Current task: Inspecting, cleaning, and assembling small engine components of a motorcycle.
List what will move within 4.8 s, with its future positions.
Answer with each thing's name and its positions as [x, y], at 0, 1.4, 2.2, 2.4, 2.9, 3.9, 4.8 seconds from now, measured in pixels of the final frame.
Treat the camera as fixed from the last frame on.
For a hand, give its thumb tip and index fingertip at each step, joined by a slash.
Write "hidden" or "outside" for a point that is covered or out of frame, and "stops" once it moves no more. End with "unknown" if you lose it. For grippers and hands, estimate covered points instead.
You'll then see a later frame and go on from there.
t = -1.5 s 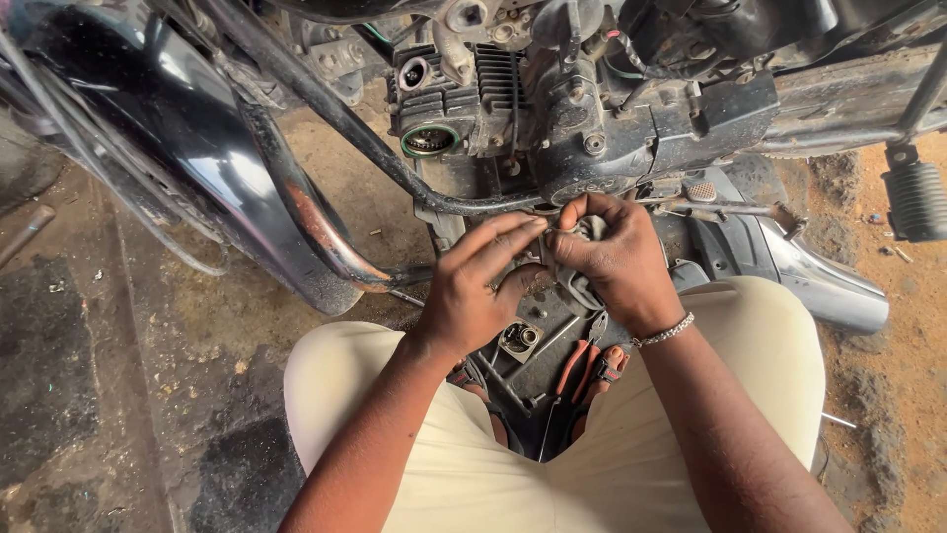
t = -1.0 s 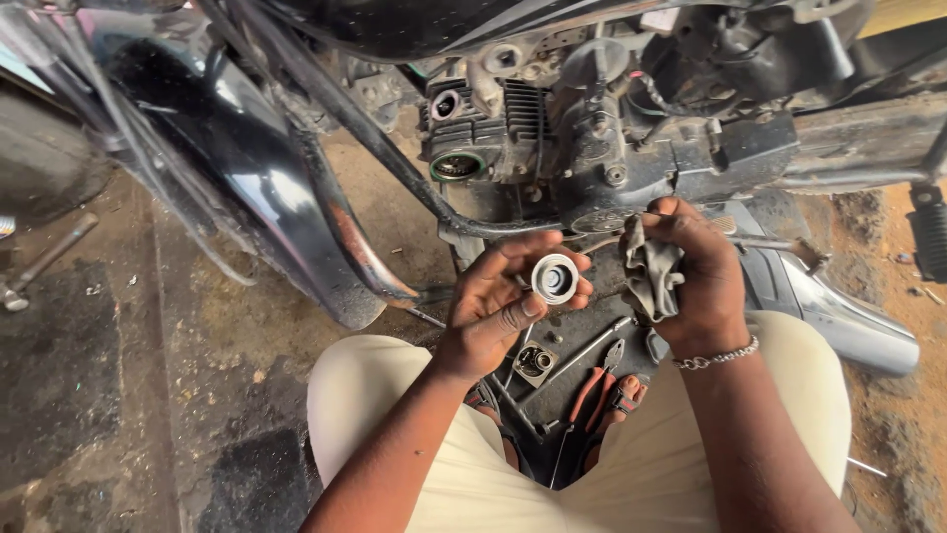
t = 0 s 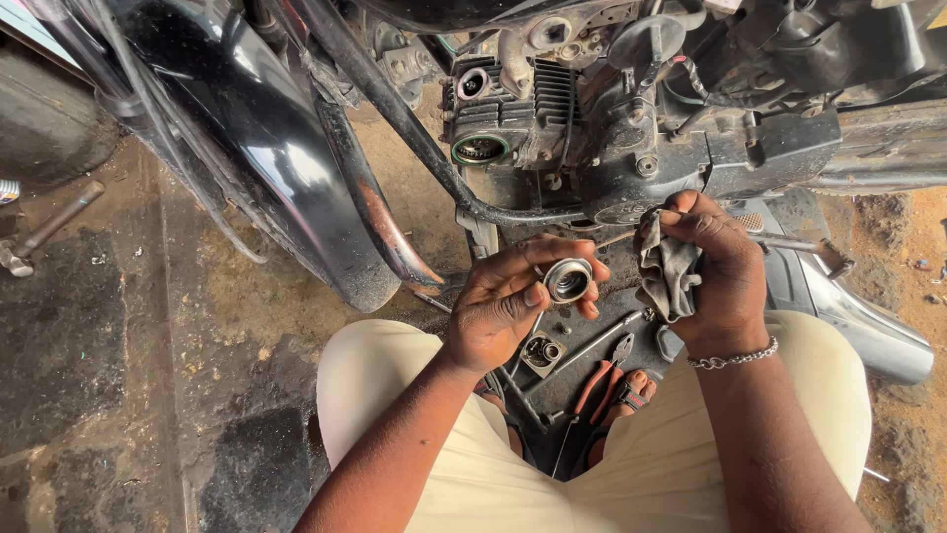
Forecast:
small round metal cap: [568, 280] [562, 257] [558, 247] [558, 248] [567, 258] [569, 256] [560, 247]
dirty grey rag: [667, 266] [643, 282] [648, 263] [626, 283] [623, 314] [623, 313] [624, 306]
left hand: [543, 293]/[588, 250] [568, 295]/[551, 239] [566, 280]/[550, 230] [567, 278]/[549, 237] [575, 276]/[562, 250] [569, 268]/[562, 248] [566, 271]/[555, 239]
right hand: [675, 218]/[677, 212] [584, 282]/[595, 266] [597, 262]/[606, 248] [592, 265]/[584, 249] [594, 275]/[580, 259] [595, 269]/[582, 259] [606, 257]/[596, 266]

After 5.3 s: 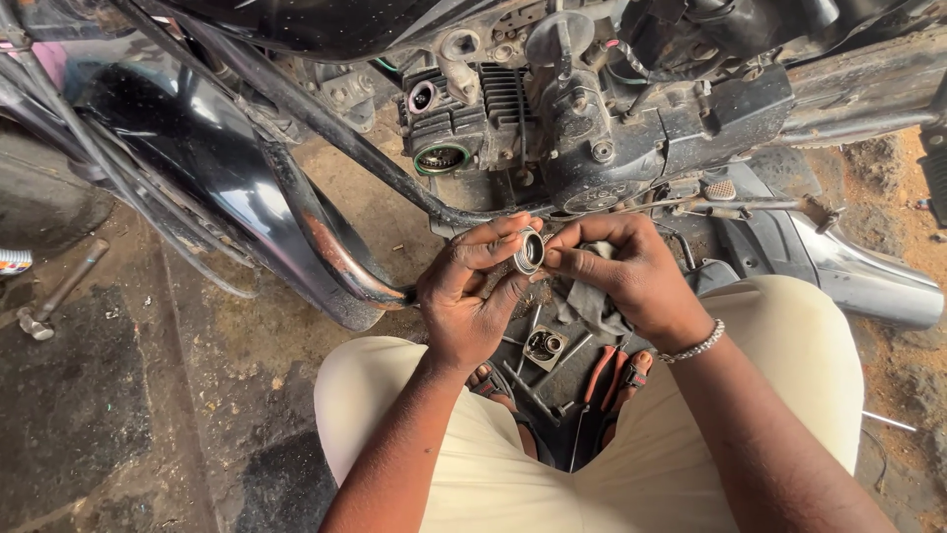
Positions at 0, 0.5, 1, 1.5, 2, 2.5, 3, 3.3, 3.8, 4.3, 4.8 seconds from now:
small round metal cap: [530, 250] [497, 250] [504, 247] [535, 232] [502, 197] [506, 221] [518, 235] [527, 247] [526, 249] [535, 252] [526, 240]
dirty grey rag: [590, 298] [602, 236] [583, 247] [588, 250] [555, 252] [612, 263] [591, 253] [596, 245] [590, 252] [589, 245] [551, 270]
left hand: [532, 270]/[518, 245] [476, 265]/[499, 207] [476, 241]/[522, 227] [535, 248]/[540, 229] [502, 209]/[523, 218] [492, 226]/[509, 201] [504, 235]/[523, 213] [514, 239]/[528, 224] [524, 243]/[533, 226] [536, 258]/[534, 227] [516, 237]/[524, 223]
right hand: [555, 261]/[547, 261] [614, 203]/[592, 198] [573, 242]/[570, 215] [551, 250]/[570, 235] [580, 229]/[559, 203] [618, 252]/[591, 237] [577, 238]/[575, 221] [556, 248]/[557, 237] [553, 255]/[566, 244] [560, 249]/[559, 233] [521, 276]/[541, 269]

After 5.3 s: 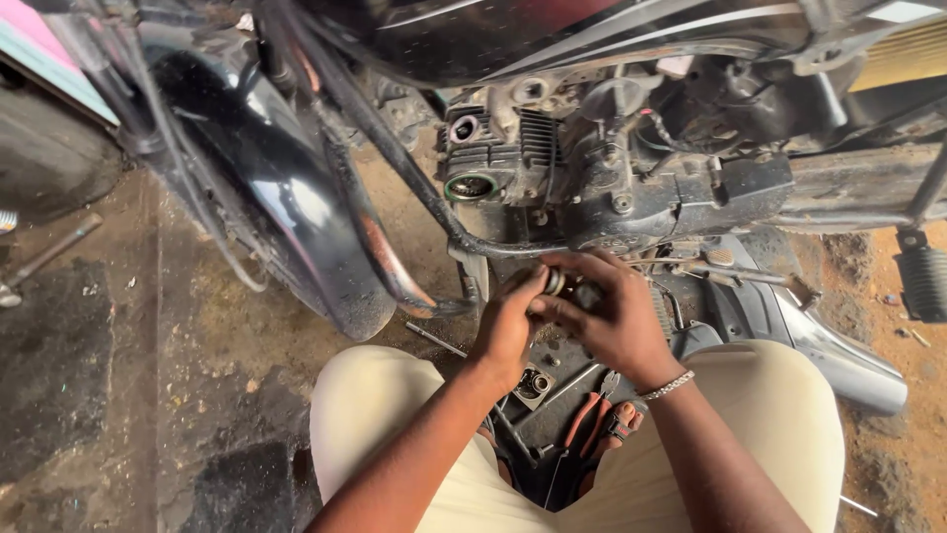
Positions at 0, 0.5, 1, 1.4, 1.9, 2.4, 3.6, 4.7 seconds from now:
dirty grey rag: [586, 298] [566, 284] [590, 264] [500, 230] [491, 196] [483, 199] [510, 198] [498, 232]
left hand: [534, 271]/[549, 270] [554, 283]/[562, 283] [525, 379]/[510, 358] [425, 220]/[417, 222] [428, 211]/[425, 202] [431, 205]/[428, 196] [428, 201]/[429, 196] [432, 209]/[433, 202]
right hand: [537, 303]/[546, 262] [639, 241]/[643, 224] [588, 250]/[594, 249] [498, 228]/[503, 222] [485, 188]/[487, 192] [470, 198]/[489, 195] [499, 191]/[517, 184] [493, 207]/[500, 214]

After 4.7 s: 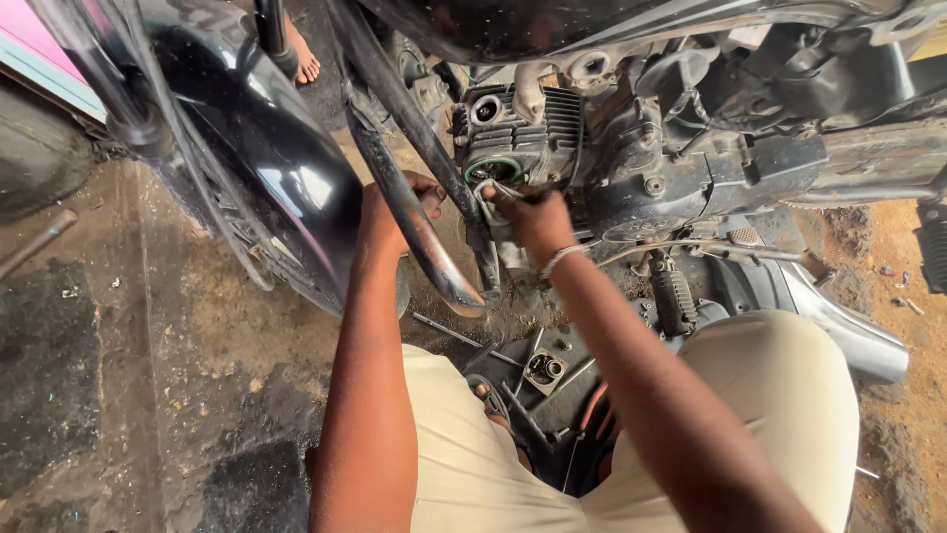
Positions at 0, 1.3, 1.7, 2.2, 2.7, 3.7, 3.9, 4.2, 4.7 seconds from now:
dirty grey rag: [503, 219] [587, 313] [550, 281] [548, 273] [543, 275] [537, 277] [539, 280] [538, 280] [526, 238]
left hand: [434, 197]/[434, 189] [489, 183]/[484, 165] [485, 189]/[482, 167] [512, 180]/[510, 171] [498, 188]/[494, 169] [501, 221]/[493, 155] [503, 220]/[496, 158] [501, 220]/[491, 166] [511, 220]/[494, 214]
right hand: [498, 193]/[504, 200] [551, 283]/[548, 251] [561, 277]/[552, 256] [576, 279]/[552, 254] [546, 269]/[555, 252] [517, 252]/[518, 160] [519, 253]/[516, 163] [517, 258]/[508, 170] [519, 257]/[545, 238]

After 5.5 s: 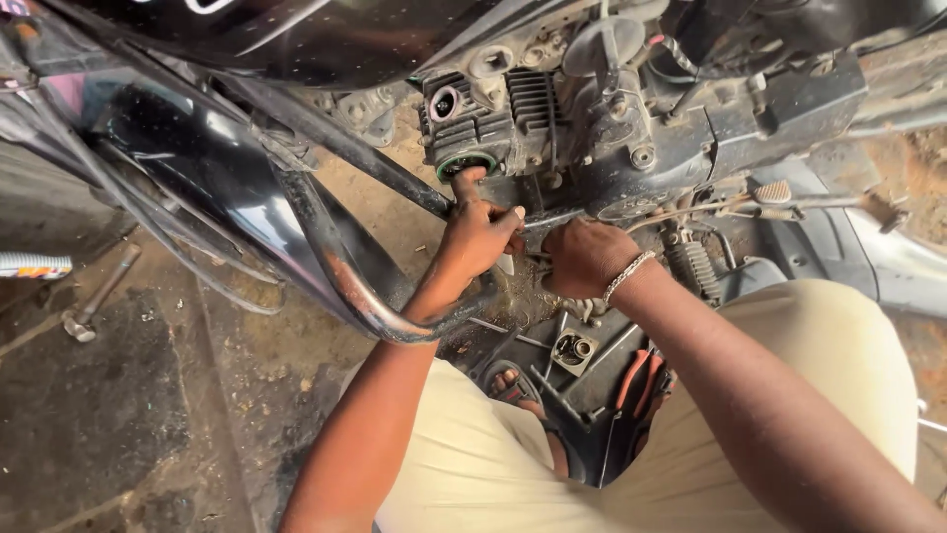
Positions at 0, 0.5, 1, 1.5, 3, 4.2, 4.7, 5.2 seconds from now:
dirty grey rag: [574, 301] [572, 300] [576, 299] [575, 303] [534, 281] [534, 279] [534, 282] [558, 273]
left hand: [519, 212]/[485, 174] [519, 200]/[489, 169] [511, 196]/[493, 166] [510, 195]/[491, 166] [502, 198]/[488, 167] [503, 199]/[488, 166] [500, 200]/[484, 166] [500, 236]/[497, 233]
right hand: [553, 284]/[560, 260] [547, 288]/[561, 262] [550, 286]/[563, 261] [548, 289]/[562, 262] [505, 245]/[498, 169] [505, 253]/[492, 169] [507, 255]/[488, 170] [524, 257]/[531, 222]

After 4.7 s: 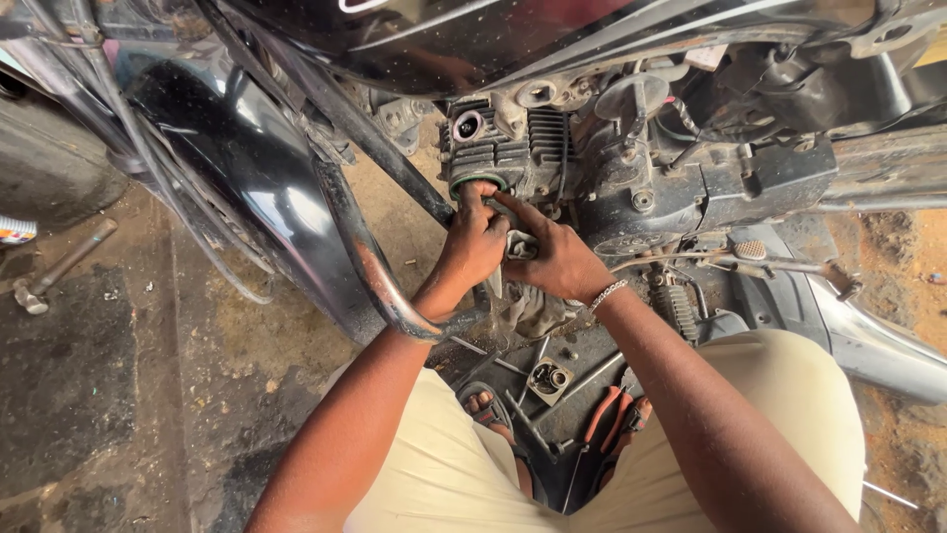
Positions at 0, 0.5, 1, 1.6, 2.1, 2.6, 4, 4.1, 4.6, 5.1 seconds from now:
dirty grey rag: [530, 299] [551, 294] [554, 299] [539, 300] [542, 292] [468, 306] [496, 298] [497, 300] [492, 294] [486, 311]
left hand: [502, 218]/[491, 185] [499, 252]/[496, 249] [502, 241]/[478, 185] [503, 245]/[494, 190] [509, 285]/[508, 250] [443, 284]/[453, 271] [438, 370]/[445, 358] [440, 370]/[447, 359] [445, 372]/[451, 361] [452, 337]/[455, 328]
right hand: [507, 270]/[498, 188] [520, 275]/[530, 242] [519, 272]/[513, 209] [502, 274]/[509, 195] [511, 268]/[519, 220] [494, 239]/[486, 231] [476, 230]/[470, 202] [475, 232]/[468, 201] [475, 224]/[471, 197] [485, 219]/[476, 197]

